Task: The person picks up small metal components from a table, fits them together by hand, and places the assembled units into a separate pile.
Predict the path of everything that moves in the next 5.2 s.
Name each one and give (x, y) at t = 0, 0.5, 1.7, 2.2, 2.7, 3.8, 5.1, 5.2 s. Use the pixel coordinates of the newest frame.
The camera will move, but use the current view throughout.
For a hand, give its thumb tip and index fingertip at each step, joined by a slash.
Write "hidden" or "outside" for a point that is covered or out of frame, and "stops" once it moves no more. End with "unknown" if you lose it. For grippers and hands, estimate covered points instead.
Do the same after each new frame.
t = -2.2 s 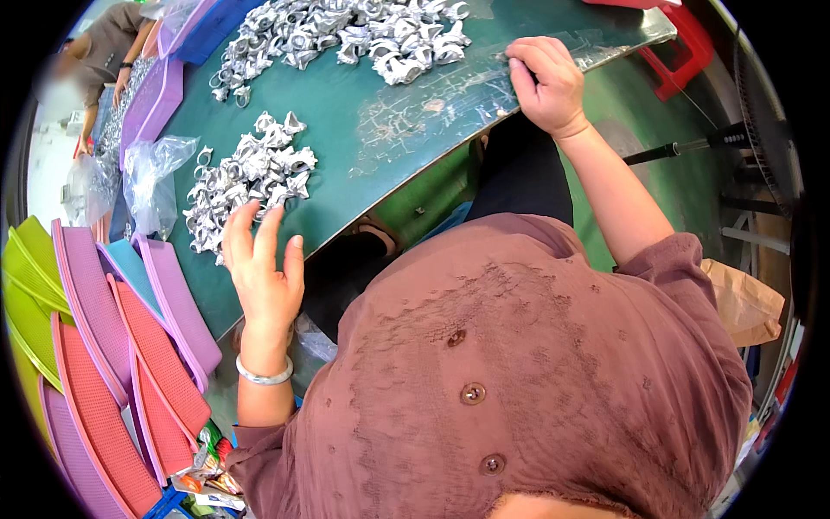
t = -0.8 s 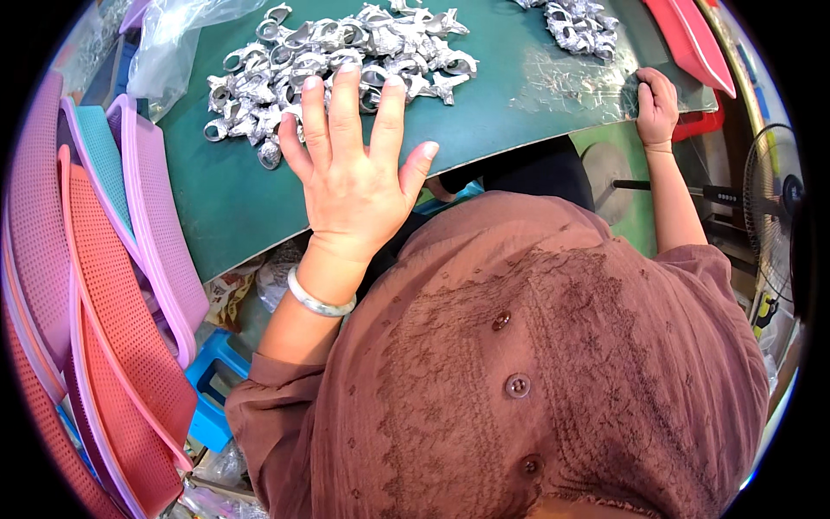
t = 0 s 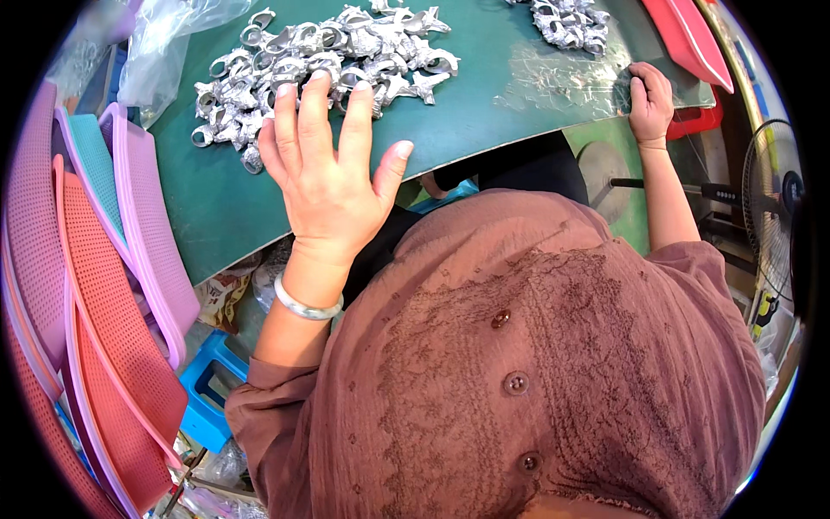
silver metal ring: hidden hidden hidden (374, 228) (530, 48) (513, 22) (497, 17) (498, 16)
left hand: (401, 141)/(366, 90) (386, 177)/(391, 179) (388, 139)/(392, 138) (371, 229)/(372, 228) (534, 72)/outside (520, 38)/outside (488, 30)/(493, 19) (488, 31)/(494, 19)
right hand: (636, 78)/(632, 69) (630, 82)/(629, 72) (628, 89)/(629, 79) (628, 88)/(629, 77) (616, 76)/(628, 46) (537, 20)/(518, 24) (529, 38)/(526, 8) (531, 39)/(527, 5)

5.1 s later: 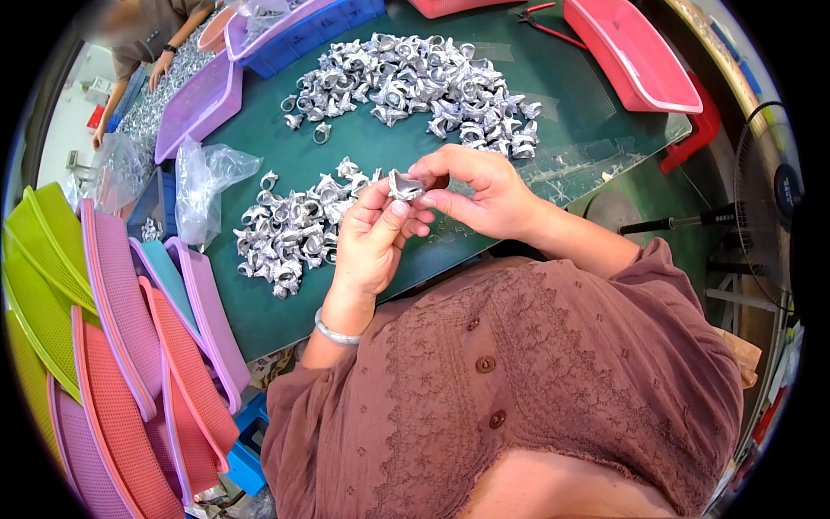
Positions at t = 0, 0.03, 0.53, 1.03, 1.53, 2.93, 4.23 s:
silver metal ring: (405, 187) (405, 187) (403, 191) (387, 202) (398, 217) hidden (405, 221)
silver metal ring: hidden hidden hidden hidden hidden (424, 186) (395, 202)
left hand: (401, 199)/(410, 180) (401, 200)/(410, 181) (400, 206)/(405, 177) (391, 212)/(396, 178) (389, 205)/(404, 188) (422, 203)/(416, 193) (368, 199)/(403, 184)
right hand: (430, 198)/(418, 178) (431, 198)/(418, 175) (433, 201)/(419, 168) (478, 117)/(473, 104) (451, 122)/(451, 116) (443, 197)/(423, 158) (454, 139)/(453, 129)

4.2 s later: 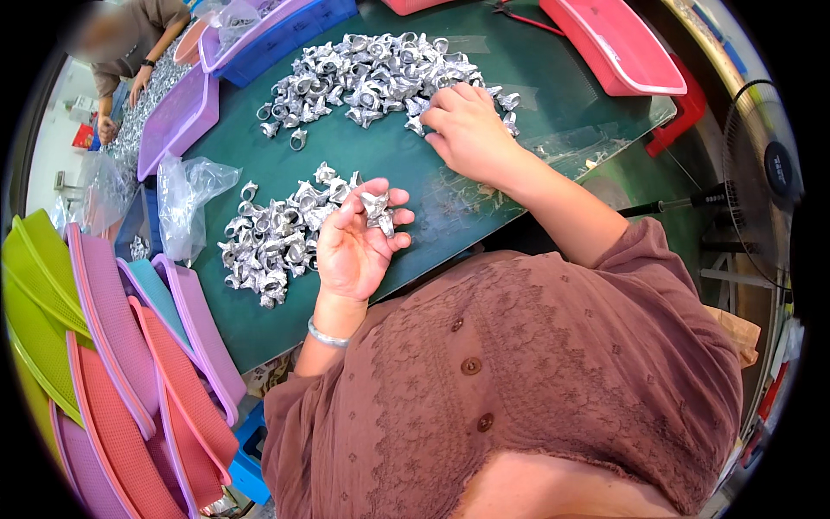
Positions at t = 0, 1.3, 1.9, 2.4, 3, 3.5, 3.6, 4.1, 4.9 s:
silver metal ring: (373, 205) (390, 221) (387, 221) (389, 224) hidden hidden hidden hidden hidden
silver metal ring: hidden (397, 189) (375, 204) (385, 211) hidden hidden hidden hidden hidden
silver metal ring: hidden hidden hidden hidden (409, 176) (414, 181) (409, 189) (400, 195) hidden
left hand: (345, 204)/(380, 186) (376, 185)/(399, 182) (357, 188)/(386, 177) (371, 198)/(386, 187) (394, 188)/(409, 185) (393, 185)/(407, 179) (387, 183)/(407, 176) (374, 186)/(403, 181) (317, 194)/(308, 179)
right hand: (431, 136)/(429, 126) (410, 168)/(414, 172) (464, 143)/(462, 135) (464, 152)/(456, 144) (434, 185)/(431, 165) (429, 192)/(408, 157) (428, 195)/(405, 161) (450, 168)/(434, 143) (473, 169)/(463, 151)

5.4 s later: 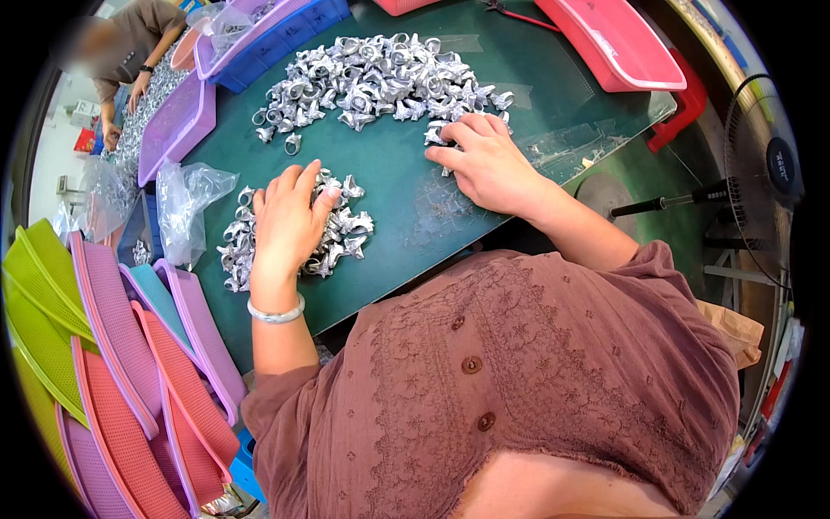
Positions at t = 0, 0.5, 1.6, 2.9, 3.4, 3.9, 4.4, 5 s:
silver metal ring: hidden hidden (377, 168) (367, 207) (401, 204) (409, 212) (394, 216) hidden
silver metal ring: hidden (448, 155) (428, 151) (427, 171) (422, 174) (417, 185) (390, 185) hidden
left hand: (330, 191)/(315, 165) (334, 182)/(315, 155) (366, 169)/(391, 155) (349, 198)/(397, 156) (379, 180)/(410, 181) (400, 189)/(420, 178) (369, 185)/(399, 167) (269, 212)/(265, 199)
right hand: (462, 168)/(442, 155) (457, 164)/(441, 144) (434, 149)/(416, 132) (436, 176)/(414, 155) (427, 197)/(414, 162) (428, 199)/(411, 168) (428, 188)/(413, 153) (334, 144)/(315, 131)

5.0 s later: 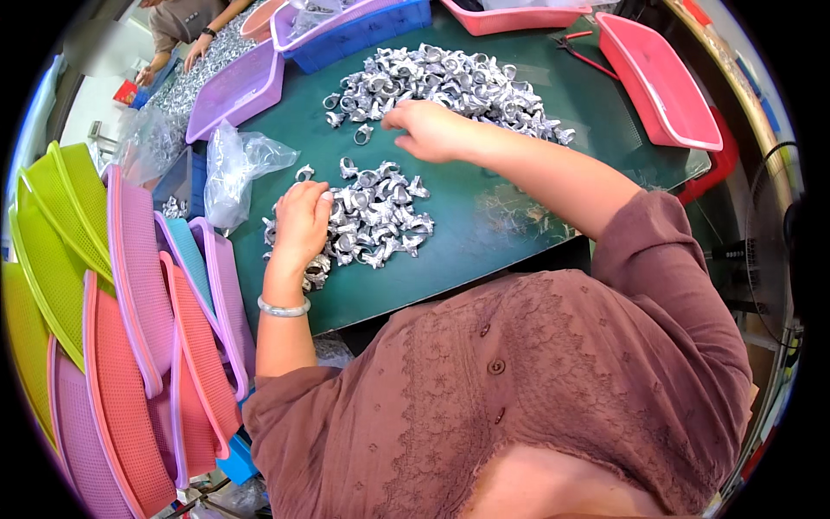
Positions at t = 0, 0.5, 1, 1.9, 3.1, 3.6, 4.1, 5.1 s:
silver metal ring: (363, 134) (366, 133) (403, 117) (456, 163) (432, 214) (434, 222) (445, 223) (438, 229)
silver metal ring: hidden hidden hidden hidden hidden (457, 139) (451, 178) (443, 218)
left hand: (326, 195)/(323, 183) (429, 225)/(422, 171) (408, 214)/(401, 186) (428, 164)/(449, 168) (423, 189)/(437, 185) (432, 191)/(443, 186) (436, 181)/(452, 181) (424, 189)/(445, 180)
right hand: (402, 144)/(385, 128) (379, 135)/(368, 128) (418, 118)/(403, 118) (458, 172)/(444, 142) (479, 132)/(479, 129) (471, 154)/(472, 146) (465, 186)/(462, 175) (507, 155)/(504, 149)

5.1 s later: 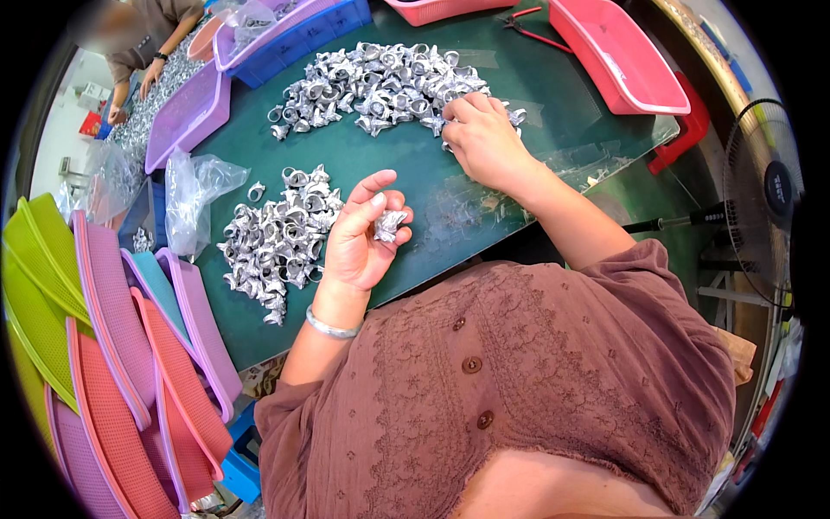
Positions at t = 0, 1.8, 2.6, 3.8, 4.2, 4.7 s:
silver metal ring: (392, 219) (409, 210) (420, 216) (416, 237) (403, 210) (393, 196)
left hand: (368, 192)/(390, 180) (360, 186)/(393, 168) (385, 183)/(399, 179) (345, 197)/(355, 189) (360, 206)/(371, 196) (389, 208)/(398, 188)
right hand: (456, 144)/(451, 139) (454, 125)/(454, 117) (428, 148)/(421, 139) (431, 236)/(411, 230) (420, 218)/(412, 204) (421, 205)/(414, 181)

